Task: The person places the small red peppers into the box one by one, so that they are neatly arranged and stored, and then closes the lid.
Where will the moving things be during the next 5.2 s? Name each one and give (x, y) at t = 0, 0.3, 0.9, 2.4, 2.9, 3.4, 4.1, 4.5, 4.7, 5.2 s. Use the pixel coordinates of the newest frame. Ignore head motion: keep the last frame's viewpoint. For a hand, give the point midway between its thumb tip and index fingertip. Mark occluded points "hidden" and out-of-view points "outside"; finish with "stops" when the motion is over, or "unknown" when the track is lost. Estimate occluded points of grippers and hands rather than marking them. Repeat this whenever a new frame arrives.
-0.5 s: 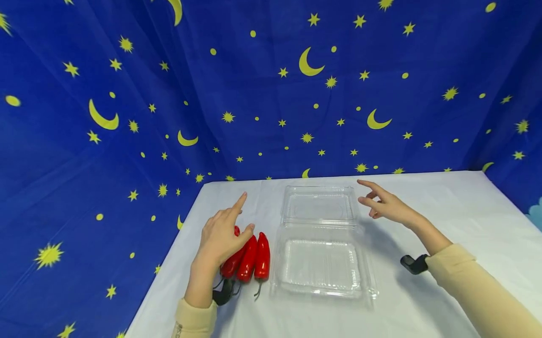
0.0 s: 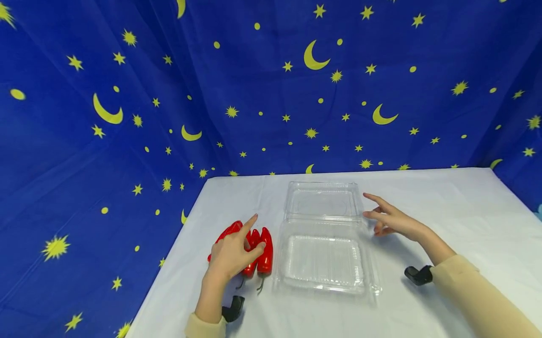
small red pepper: (265, 253) (265, 253) (271, 246) (263, 202) (316, 216) (328, 244) (326, 258) (326, 266) stops
left hand: (259, 232) (266, 241) (271, 250) (262, 202) (314, 219) (325, 246) (324, 261) (323, 268) (322, 272) (322, 273)
right hand: (363, 204) (364, 212) (363, 217) (360, 218) stops

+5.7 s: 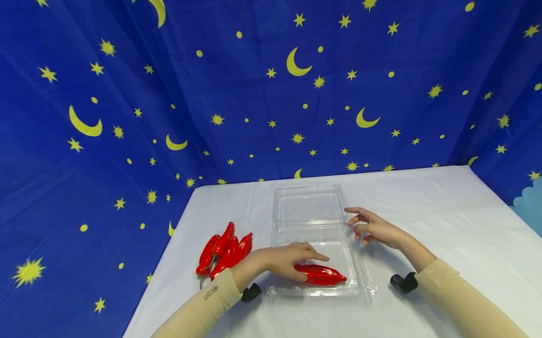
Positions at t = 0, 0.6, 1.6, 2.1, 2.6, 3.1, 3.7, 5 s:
small red pepper: (224, 240) (224, 240) (224, 240) (224, 240) (224, 240) (224, 240) (222, 239) (234, 191)
left hand: (314, 271) (294, 229) (231, 212) (224, 223) (226, 233) (227, 238) (225, 236) (234, 190)

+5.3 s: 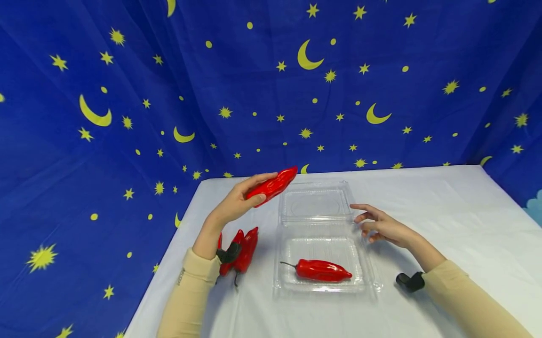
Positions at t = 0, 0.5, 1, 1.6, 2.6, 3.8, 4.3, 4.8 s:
small red pepper: (272, 187) (305, 198) (321, 222) (327, 241) (328, 260) stops
left hand: (269, 186) (304, 199) (320, 222) (327, 244) (325, 261) (315, 239) (269, 198) (229, 196)

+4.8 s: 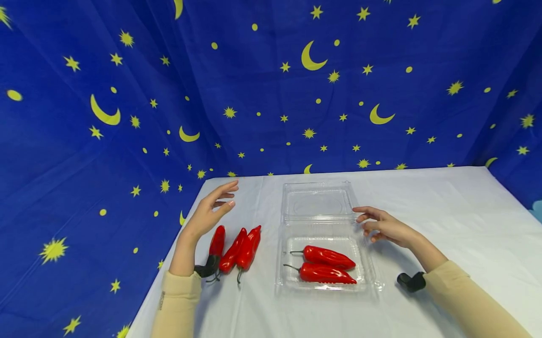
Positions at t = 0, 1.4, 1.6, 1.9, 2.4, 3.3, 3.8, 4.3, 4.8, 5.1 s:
small red pepper: (217, 244) (217, 245) (217, 245) (215, 242) (220, 214) (258, 181) (295, 191) (316, 216) (322, 226) (325, 234)
left hand: (233, 194) (222, 235) (222, 236) (221, 233) (225, 203) (261, 173) (296, 190) (317, 217) (323, 228) (324, 236)

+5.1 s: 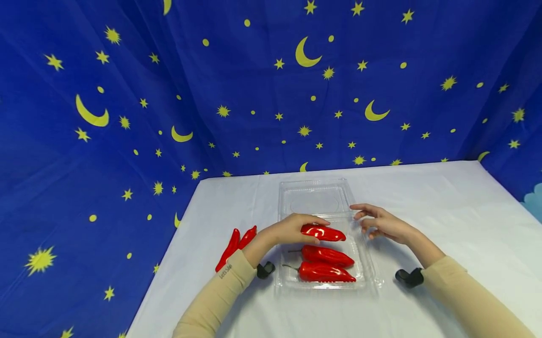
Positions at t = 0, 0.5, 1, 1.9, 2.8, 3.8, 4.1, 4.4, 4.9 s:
small red pepper: (323, 233) (324, 240) stops
left hand: (323, 235) (327, 241) (329, 245) (328, 244) (286, 197) (226, 211) (226, 221) (230, 234) (233, 245)

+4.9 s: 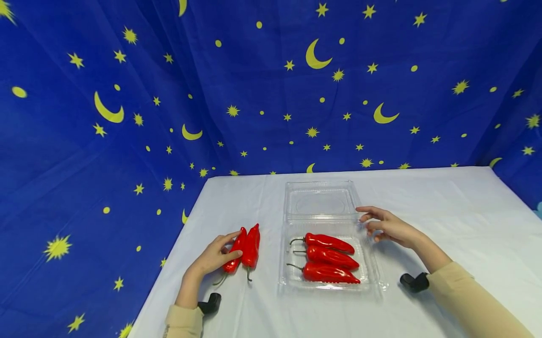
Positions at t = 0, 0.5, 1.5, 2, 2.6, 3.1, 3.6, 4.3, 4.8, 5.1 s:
small red pepper: (235, 252) (235, 252) (234, 218) (260, 209) (306, 222) (328, 241) (329, 250) (331, 261) stops
left hand: (239, 243) (239, 243) (234, 208) (263, 200) (309, 220) (329, 242) (329, 253) (326, 250) (303, 220) (288, 206)

